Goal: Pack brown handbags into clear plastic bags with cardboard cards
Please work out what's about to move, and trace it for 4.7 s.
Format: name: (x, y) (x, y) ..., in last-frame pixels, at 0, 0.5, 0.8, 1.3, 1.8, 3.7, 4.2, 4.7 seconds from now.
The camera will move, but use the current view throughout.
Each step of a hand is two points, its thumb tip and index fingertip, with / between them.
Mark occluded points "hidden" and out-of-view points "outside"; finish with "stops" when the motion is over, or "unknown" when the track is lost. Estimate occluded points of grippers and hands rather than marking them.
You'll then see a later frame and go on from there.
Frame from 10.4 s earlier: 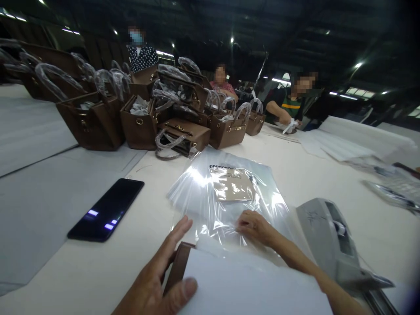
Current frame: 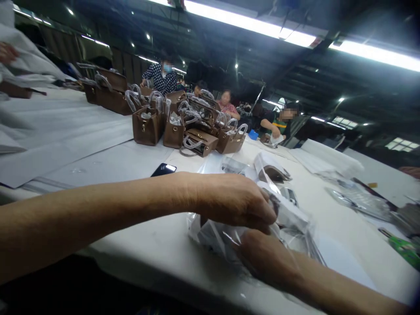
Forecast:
brown handbag with white foam wrap: (230, 229) (245, 226) (251, 219) (237, 207) (244, 197) hidden (324, 202) (324, 202)
clear plastic bag with logo: (230, 234) (240, 235) (248, 221) (237, 212) (241, 202) hidden (333, 201) (333, 201)
white cardboard card: hidden (233, 240) (243, 242) (221, 220) (229, 209) hidden hidden hidden
brown handbag with white foam wrap: (271, 170) (271, 170) (271, 170) (271, 170) (271, 170) (272, 162) (286, 149) (238, 240)
left hand: (264, 231)/(254, 232) (272, 202)/(260, 203) (272, 167)/(259, 170) (252, 150)/(241, 155) (267, 136)/(258, 143) unknown
right hand: (242, 246)/(242, 259) (273, 169)/(277, 137) (283, 164)/(287, 171) (278, 170)/(287, 177) (281, 175)/(287, 183) (278, 158)/(281, 161) (296, 131)/(302, 136) (268, 195)/(267, 191)

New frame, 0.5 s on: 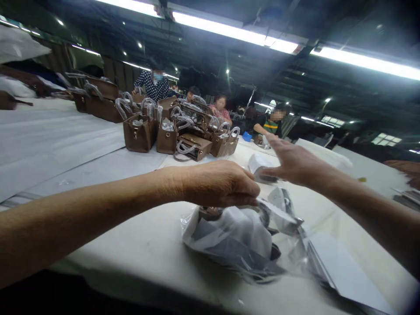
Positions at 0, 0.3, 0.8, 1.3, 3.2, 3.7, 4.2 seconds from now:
brown handbag with white foam wrap: (235, 232) (242, 223) (229, 212) (236, 201) hidden (317, 200) (317, 200)
clear plastic bag with logo: (233, 241) (241, 226) (230, 216) (234, 206) hidden (325, 199) (325, 199)
white cardboard card: (223, 247) (236, 248) (213, 226) (221, 214) hidden hidden hidden
brown handbag with white foam wrap: (262, 167) (262, 167) (262, 167) (262, 167) (265, 164) (276, 151) (233, 245)
left hand: (257, 206)/(246, 208) (255, 172)/(244, 175) (239, 155)/(230, 160) (253, 141)/(246, 147) unknown
right hand: (262, 172)/(263, 140) (271, 167)/(275, 173) (266, 173)/(275, 179) (269, 178)/(276, 186) (271, 159)/(274, 162) (283, 134)/(289, 138) (259, 198)/(259, 194)

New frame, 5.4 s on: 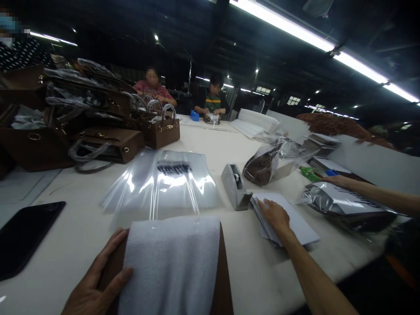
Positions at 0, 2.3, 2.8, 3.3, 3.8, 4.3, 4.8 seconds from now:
brown handbag with white foam wrap: (171, 267) (137, 236) stops
tan cardboard card: (285, 219) (244, 186) (226, 180) (224, 186) (221, 192) (233, 190) (231, 191)
left hand: (129, 259)/(123, 233) (173, 186)/(172, 191) (166, 169)/(167, 174) (160, 163)/(162, 169) (166, 182)/(168, 185) (176, 214)/(178, 197) (174, 201)/(173, 203)
right hand: (260, 201)/(264, 202) (240, 173)/(235, 175) (200, 160)/(201, 171) unknown

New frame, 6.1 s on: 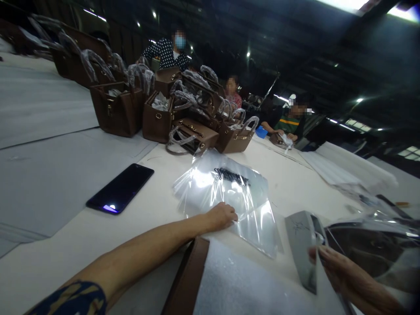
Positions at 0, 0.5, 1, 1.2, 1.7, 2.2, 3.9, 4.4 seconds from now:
tan cardboard card: (328, 284) (315, 250) (327, 269) (298, 263) (272, 240) (250, 208) (233, 190) (233, 190)
clear plastic bag with logo: (236, 201) (242, 200) (243, 201) (243, 199) (247, 200) (245, 197) (239, 200) (239, 200)
left hand: (232, 224)/(235, 222) (235, 231)/(246, 212) (237, 229)/(250, 205) (237, 224)/(252, 204) (235, 212)/(260, 211) (236, 213)/(255, 211) (210, 223)/(217, 220) (199, 227)/(208, 223)
right hand: (324, 254)/(316, 246) (335, 232)/(333, 216) (324, 246)/(313, 236) (308, 253)/(303, 244) (303, 249)/(306, 243) (267, 220)/(271, 216) outside/(360, 314) (351, 297)/(352, 292)

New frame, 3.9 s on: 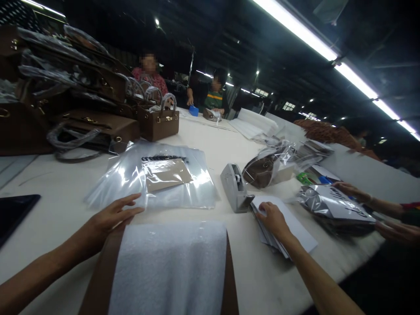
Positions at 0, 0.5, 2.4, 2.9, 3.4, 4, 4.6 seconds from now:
tan cardboard card: (167, 174) (167, 174) (167, 174) (167, 174) (167, 174) (167, 174) (180, 182)
white cardboard card: (285, 223) (285, 224) (276, 224) (246, 232) (178, 248) (185, 235) (185, 235)
left hand: (132, 218)/(143, 210) (116, 229)/(128, 218) (66, 268)/(83, 251) (36, 279)/(67, 254) (128, 290)/(149, 262) (164, 212)/(168, 202) (124, 194)/(127, 197)
right hand: (259, 213)/(259, 210) (255, 204)/(256, 201) (281, 236)/(272, 219) unknown

